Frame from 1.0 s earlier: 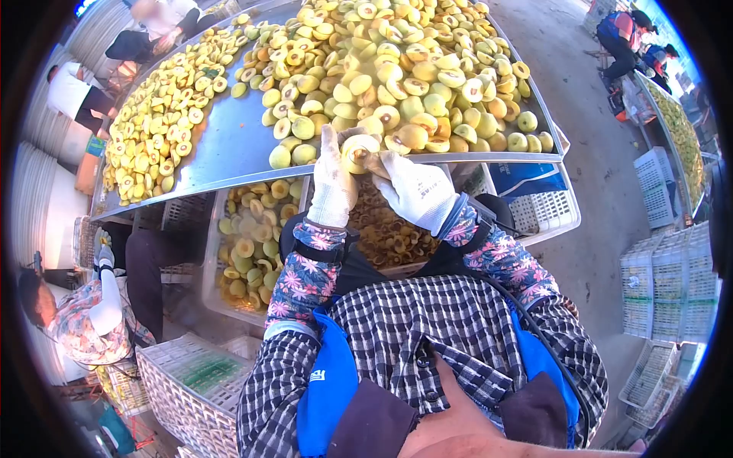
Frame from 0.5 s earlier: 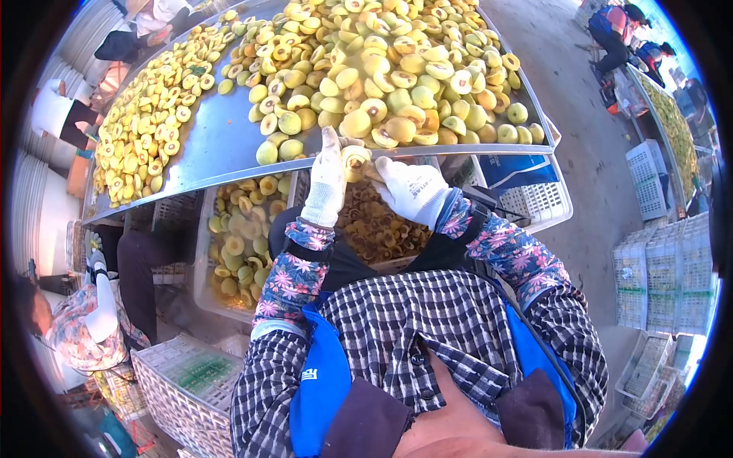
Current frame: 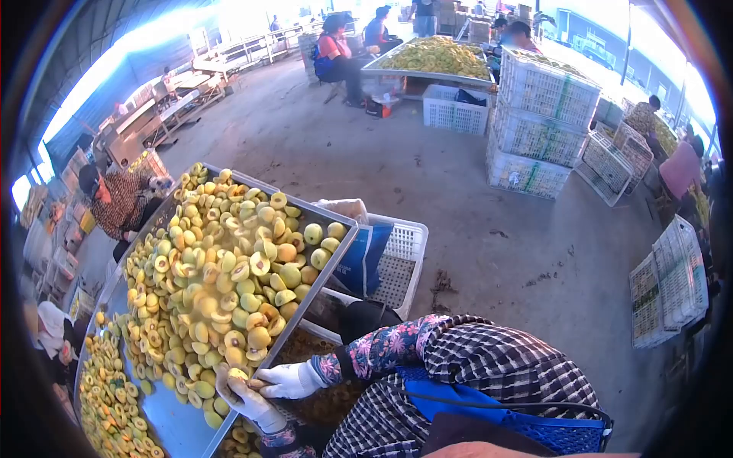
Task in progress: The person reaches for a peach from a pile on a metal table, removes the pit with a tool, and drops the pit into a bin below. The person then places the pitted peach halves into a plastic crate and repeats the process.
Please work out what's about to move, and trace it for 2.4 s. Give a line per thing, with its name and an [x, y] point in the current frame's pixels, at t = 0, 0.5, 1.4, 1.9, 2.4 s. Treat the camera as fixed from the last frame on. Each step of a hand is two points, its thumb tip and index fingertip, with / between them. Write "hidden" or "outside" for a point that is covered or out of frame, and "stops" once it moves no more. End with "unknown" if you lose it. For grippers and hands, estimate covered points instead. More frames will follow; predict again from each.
yellow peach half: [237, 379] [259, 381] hidden hidden hidden
small metal pitting tool: [257, 384] [271, 384] [307, 395] [324, 399] [327, 400]
left hand: [228, 379]/[221, 368] [231, 384]/[247, 371] [223, 393]/[221, 388] [211, 417]/[200, 415] [227, 398]/[212, 394]
right hand: [264, 393]/[263, 384] [278, 391]/[284, 394] [323, 397]/[310, 391] [337, 398]/[318, 399] [345, 401]/[323, 402]

